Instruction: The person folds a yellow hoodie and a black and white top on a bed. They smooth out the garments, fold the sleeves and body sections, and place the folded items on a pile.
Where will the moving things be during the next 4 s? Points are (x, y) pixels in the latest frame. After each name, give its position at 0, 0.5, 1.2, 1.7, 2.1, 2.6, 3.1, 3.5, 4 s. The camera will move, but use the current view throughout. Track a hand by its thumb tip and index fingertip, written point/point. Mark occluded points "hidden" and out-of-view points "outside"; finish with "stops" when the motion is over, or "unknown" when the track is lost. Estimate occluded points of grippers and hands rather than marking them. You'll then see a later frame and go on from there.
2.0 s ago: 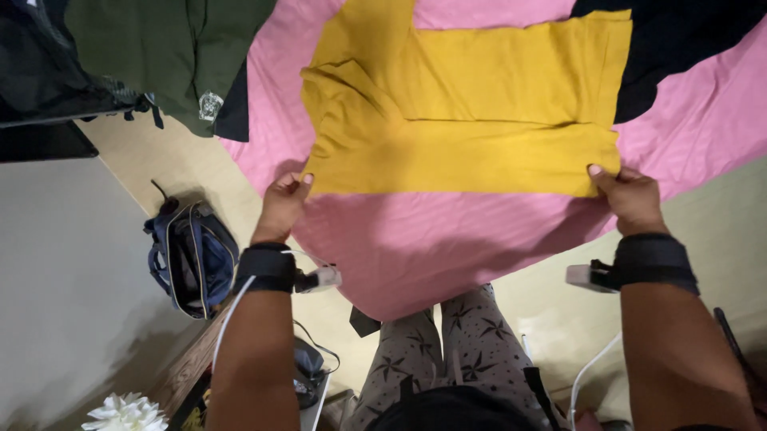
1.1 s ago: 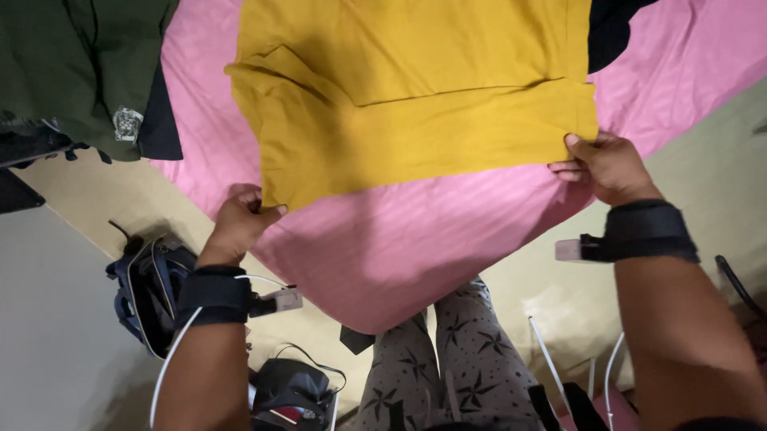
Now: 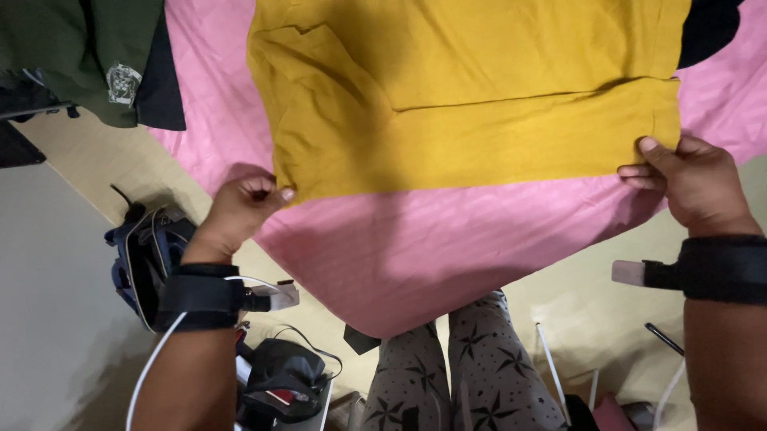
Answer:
yellow top: (467, 79) (478, 79) (460, 79) (459, 96) (461, 108) (451, 116) (446, 116) (451, 119) (431, 132)
left hand: (290, 192)/(285, 200) (293, 169)/(294, 180) (280, 162)/(283, 173) (264, 168)/(265, 192) (287, 197)/(284, 216) (435, 191)/(432, 189) (523, 176)/(514, 172) (501, 196)/(493, 189) (429, 186)/(431, 163)
right hand: (647, 143)/(641, 144) (658, 137)/(653, 148) (653, 131)/(656, 126) (658, 128)/(659, 152) (648, 161)/(663, 178) (656, 162)/(671, 145) (608, 178)/(623, 169) (572, 205)/(573, 182) (590, 199)/(595, 164)

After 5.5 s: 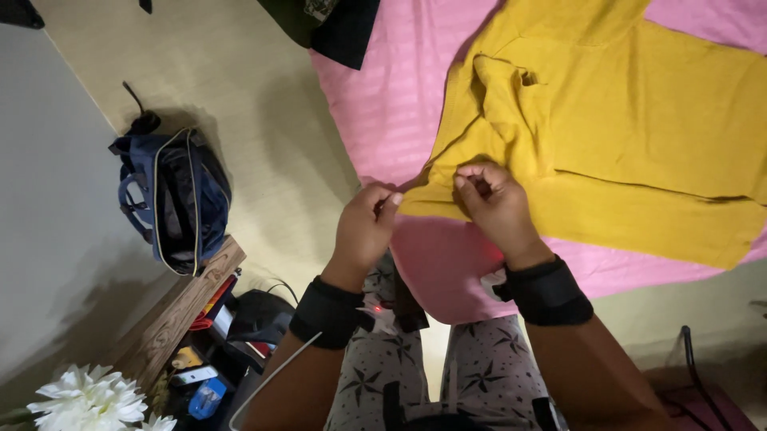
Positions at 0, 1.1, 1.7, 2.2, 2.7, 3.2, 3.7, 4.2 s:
yellow top: (593, 132) (615, 140) (650, 142) (650, 137) (657, 150) (651, 141) (558, 138) (603, 170)
left hand: (399, 196)/(394, 198) (427, 206)/(422, 197) (435, 194)/(435, 174) (436, 196)/(432, 174) (445, 194)/(442, 163) (445, 191)/(439, 160) (474, 123)/(467, 114) (480, 94)/(469, 93)
right hand: (457, 182)/(457, 179) (492, 122)/(510, 110) (552, 119)/(569, 120) (532, 107)/(552, 81) (532, 118)/(569, 124) (524, 109)/(554, 112) (571, 100)/(588, 94) (507, 176)/(536, 132)

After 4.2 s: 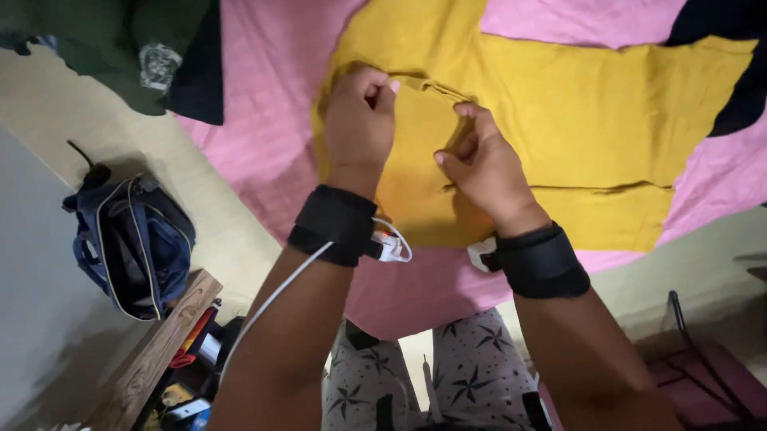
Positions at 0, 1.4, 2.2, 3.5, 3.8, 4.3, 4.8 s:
yellow top: (527, 138) (517, 119) (508, 112) (502, 107) (510, 106) (517, 106) (531, 124)
left hand: (396, 82)/(385, 83) (374, 204)/(370, 180) (381, 216)/(367, 188) (381, 213)/(375, 193) (371, 211)/(372, 201) (321, 209)/(333, 202) (353, 216)/(348, 199)
right hand: (441, 159)/(460, 111) (496, 211)/(494, 195) (492, 195)/(505, 152) (463, 143)/(466, 135) (468, 143)/(475, 145) (473, 143)/(488, 136) (514, 201)/(532, 199)

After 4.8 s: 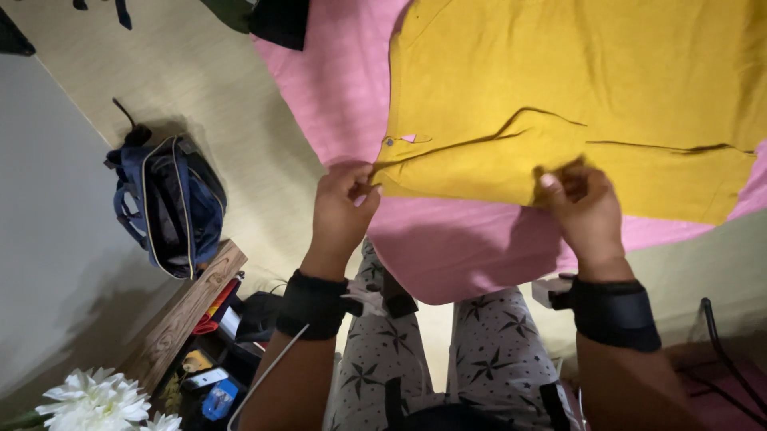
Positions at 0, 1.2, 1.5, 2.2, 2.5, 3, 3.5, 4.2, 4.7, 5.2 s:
yellow top: (569, 90) (571, 85) (568, 84) (558, 86) (542, 91) (536, 76) (508, 68) (517, 48) (537, 74) (515, 115)
left hand: (378, 189)/(373, 170) (367, 181)/(374, 178) (484, 185)/(489, 168) (471, 201)/(462, 131) (466, 195)/(451, 125) (523, 45)/(526, 14) outside outside (468, 11)/outside (472, 152)/(476, 136)
right hand: (547, 177)/(568, 175) (566, 162)/(589, 149) (566, 147)/(570, 127) (569, 159)/(610, 111) (668, 147)/(678, 137) (743, 7)/outside outside outside (750, 81)/(766, 62) (690, 158)/(699, 147)

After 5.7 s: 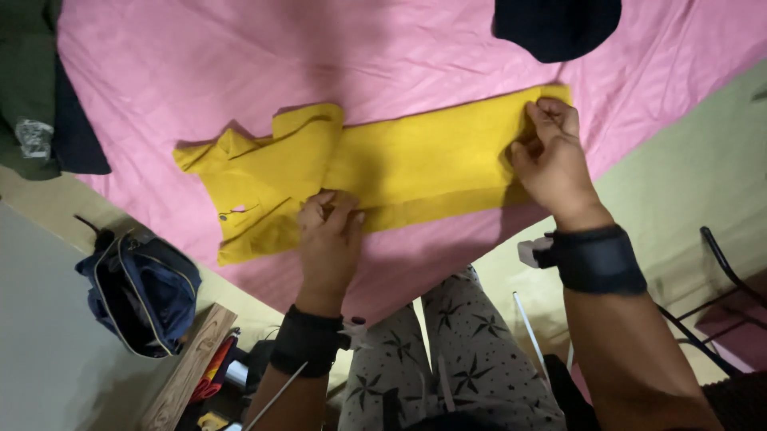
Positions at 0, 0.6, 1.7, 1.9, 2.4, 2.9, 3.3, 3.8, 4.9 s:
yellow top: (383, 174) (394, 175) (409, 173) (414, 173) (415, 173) (426, 163) (414, 172) (429, 176) (419, 183)
left hand: (359, 215)/(355, 199) (339, 150)/(315, 128) (258, 167)/(242, 173) (279, 183)/(251, 163) (274, 199)/(239, 138) (251, 215)/(226, 175) (249, 210)/(256, 189) (263, 183)/(271, 173) (278, 188)/(271, 187)
right hand: (517, 144)/(526, 106) (427, 185)/(426, 167) (450, 163)/(451, 156) (452, 163)/(453, 156) (454, 157)/(455, 157) (417, 210)/(413, 205) (330, 258)/(306, 245) (410, 203)/(408, 206) (410, 201)/(424, 204)

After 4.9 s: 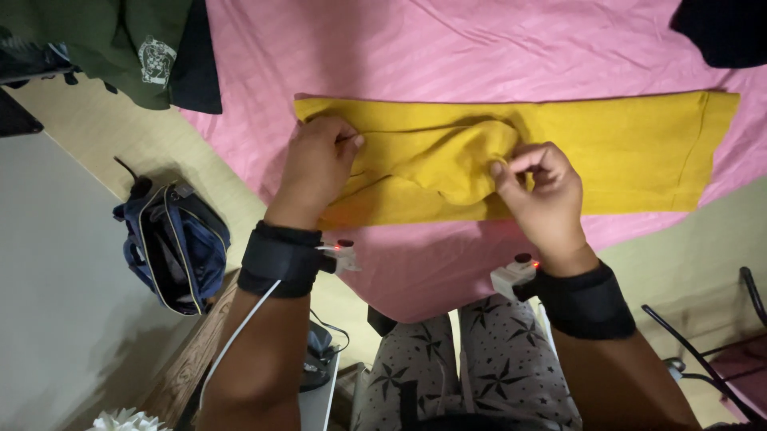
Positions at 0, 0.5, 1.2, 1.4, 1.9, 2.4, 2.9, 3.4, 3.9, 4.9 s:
yellow top: (503, 153) (500, 146) (497, 163) (493, 163) (490, 167) (492, 168) (493, 170) (491, 165) (510, 164) (493, 179)
left hand: (359, 139)/(351, 137) (352, 127)/(347, 123) (352, 123)/(348, 117) (354, 138)/(342, 117) (331, 138)/(330, 117) (330, 132)/(322, 120) (428, 226)/(427, 220) (438, 208)/(437, 207) (430, 216)/(428, 226) (458, 223)/(440, 142)
right hand: (496, 169)/(511, 173) (481, 193)/(473, 152) (498, 199)/(514, 131) (497, 195)/(504, 141) (496, 199)/(510, 135) (510, 190)/(519, 137) (511, 176)/(506, 163) (451, 185)/(444, 148) (431, 205)/(439, 140) (493, 208)/(547, 126)

